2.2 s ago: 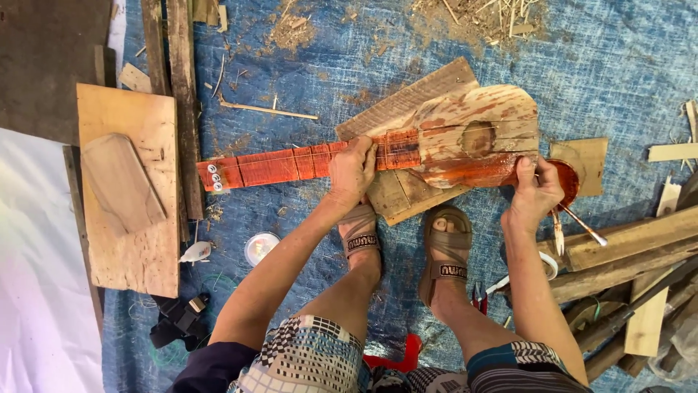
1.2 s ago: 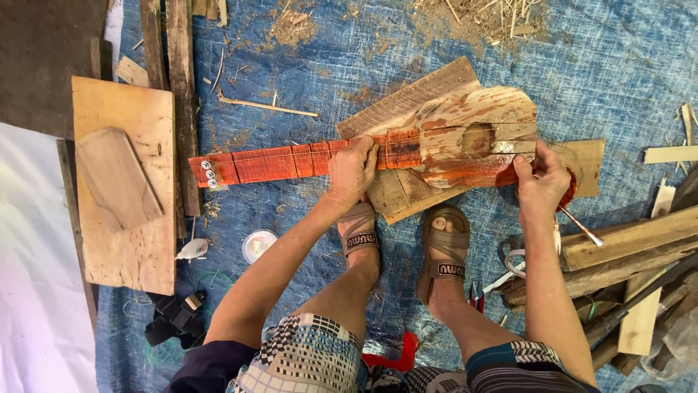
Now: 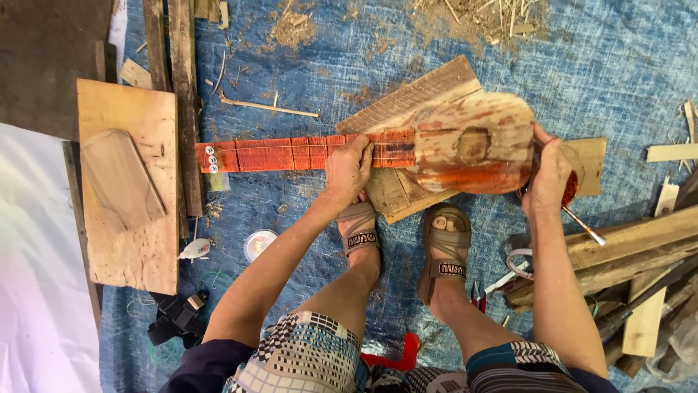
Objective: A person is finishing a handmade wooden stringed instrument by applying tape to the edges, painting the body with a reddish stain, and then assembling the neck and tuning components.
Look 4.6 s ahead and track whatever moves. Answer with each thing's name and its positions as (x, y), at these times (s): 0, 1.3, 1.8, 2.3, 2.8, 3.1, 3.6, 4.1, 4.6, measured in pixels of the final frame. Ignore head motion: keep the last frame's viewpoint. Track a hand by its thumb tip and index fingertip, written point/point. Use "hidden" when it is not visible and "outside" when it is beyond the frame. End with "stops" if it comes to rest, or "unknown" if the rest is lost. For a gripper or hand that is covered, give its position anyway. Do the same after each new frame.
handmade wooden guitar with red-stained neck: (397, 150) (393, 151) (395, 145) (453, 148) stops
left hand: (367, 146)/(365, 152) (324, 144)/(324, 155) (283, 128)/(280, 139) (334, 144)/(323, 154) (322, 151)/(318, 156) (320, 147)/(318, 152) (322, 148)/(321, 154) (314, 149)/(311, 155) (308, 153)/(304, 159)
right hand: (556, 140)/(534, 127) (531, 144)/(538, 137) (531, 136)/(530, 140) (601, 127)/(592, 130) (584, 147)/(605, 142) (562, 151)/(572, 143) (613, 140)/(611, 143) (611, 148)/(604, 144) (621, 154)/(617, 136)

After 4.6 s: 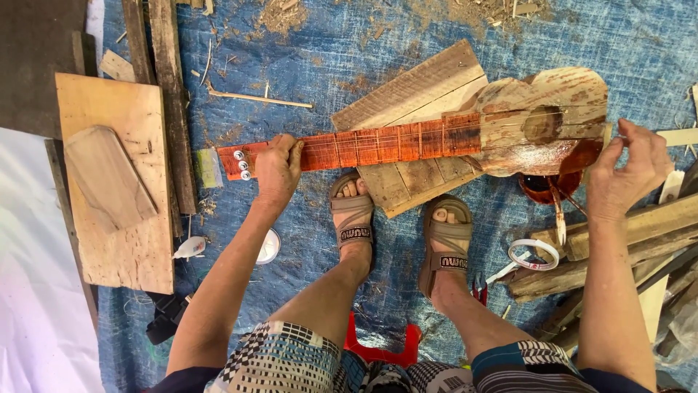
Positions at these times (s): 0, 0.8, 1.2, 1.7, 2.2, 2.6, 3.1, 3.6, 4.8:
left hand: (297, 144)/(293, 151) (289, 148)/(289, 154) (287, 148)/(287, 156) (286, 148)/(287, 155) (294, 141)/(292, 148) (293, 145)/(290, 152) (244, 153)/(245, 164) (221, 166)/(220, 175) (192, 169)/(193, 181)
right hand: (623, 141)/(620, 122) (621, 136)/(629, 124) (637, 121)/(637, 118) (695, 177)/outside (416, 142)/(406, 136) (364, 135)/(362, 132) (368, 137)/(368, 138) stops

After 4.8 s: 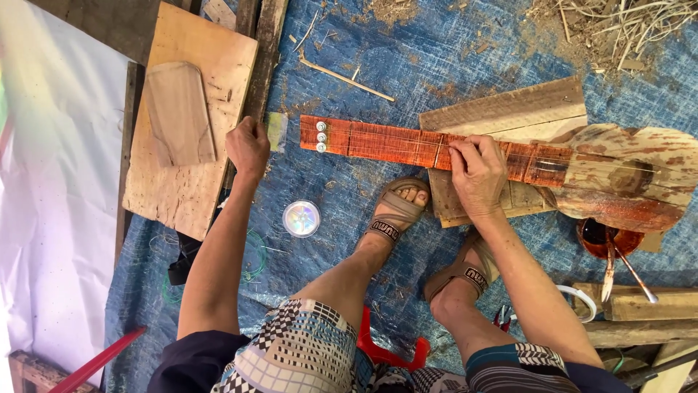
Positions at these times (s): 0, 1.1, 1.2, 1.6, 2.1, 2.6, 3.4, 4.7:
handmade wooden guitar with red-stained neck: (537, 165) (542, 166) (539, 170) (539, 170) (529, 179) (534, 175) (535, 172) (522, 168)
left hand: (259, 125)/(257, 136) (253, 121)/(252, 130) (253, 120)/(252, 129) (255, 125)/(258, 134) (255, 129)/(253, 139) (245, 132)/(247, 145) (250, 145)/(251, 155) (232, 166)/(233, 157)
right hand: (453, 145)/(452, 147) (463, 164)/(455, 164) (463, 179)/(457, 177) (588, 243)/(570, 216) (370, 139)/(364, 137) (291, 145)/(289, 134) (284, 134)/(283, 145) (274, 159)/(277, 167)

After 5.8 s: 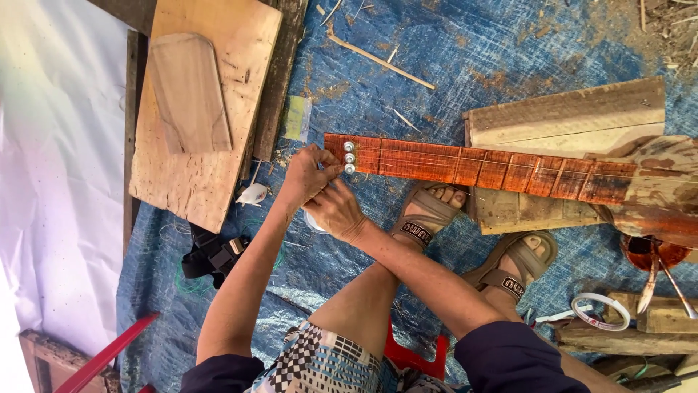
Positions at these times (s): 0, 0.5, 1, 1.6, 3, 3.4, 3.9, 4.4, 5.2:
handmade wooden guitar with red-stained neck: (591, 181) (594, 176) (594, 174) (596, 155) (637, 163) (638, 161) (633, 157) (631, 164) (605, 156)
left hand: (337, 170)/(337, 167) (339, 170)/(340, 165) (342, 173)/(340, 169) (352, 156)/(347, 155) (351, 149)/(351, 143) (349, 149)/(349, 142) (348, 146)/(347, 139) (353, 148)/(351, 145) (350, 149)/(350, 145)
right hand: (305, 199)/(306, 200) (407, 234)/(400, 230) (674, 292)/(683, 273) (681, 240)/(681, 221) outside outside outside outside outside

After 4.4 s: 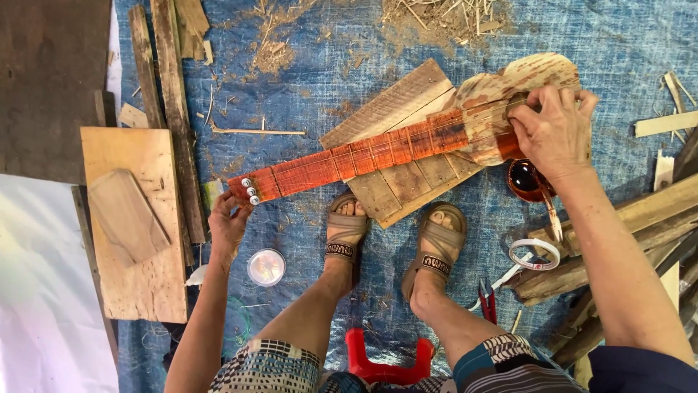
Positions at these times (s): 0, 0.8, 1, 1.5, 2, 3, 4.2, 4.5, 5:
left hand: (252, 208)/(250, 206) (251, 210)/(249, 207) (251, 211)/(249, 209) (251, 212)/(250, 209) (252, 216)/(251, 211) (264, 209)/(269, 210) (238, 188)/(246, 184) (238, 188)/(239, 190) (232, 170)/(229, 174)
right hand: (515, 115)/(517, 115) (575, 99)/(568, 99) (601, 129)/(594, 123) (568, 151)/(577, 133) (556, 158)/(557, 145) (544, 162)/(542, 148) (522, 170)/(515, 163) (518, 171)/(513, 166) (515, 173)/(509, 166)

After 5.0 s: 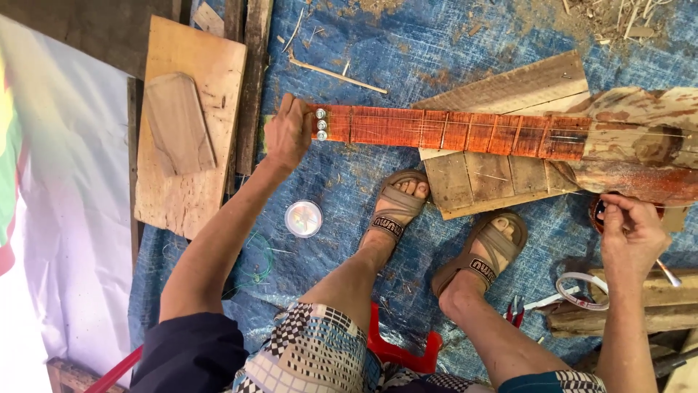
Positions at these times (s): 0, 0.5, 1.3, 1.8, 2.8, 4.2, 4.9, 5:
handmade wooden guitar with red-stained neck: (552, 138) (554, 133) (561, 133) (567, 130) (580, 124) (590, 121) (559, 123) (558, 121)
left hand: (309, 110)/(305, 113) (302, 113)/(302, 105) (305, 113)/(305, 110) (293, 116)/(293, 113) (326, 118)/(321, 120) (340, 98)/(333, 104) (343, 102)/(328, 105) (344, 104)/(329, 106)
right hand: (614, 207)/(610, 197) (631, 211)/(637, 205) outside outside outside/(687, 110) (478, 145)/(462, 139) (365, 105)/(359, 96) (358, 106)/(352, 98)

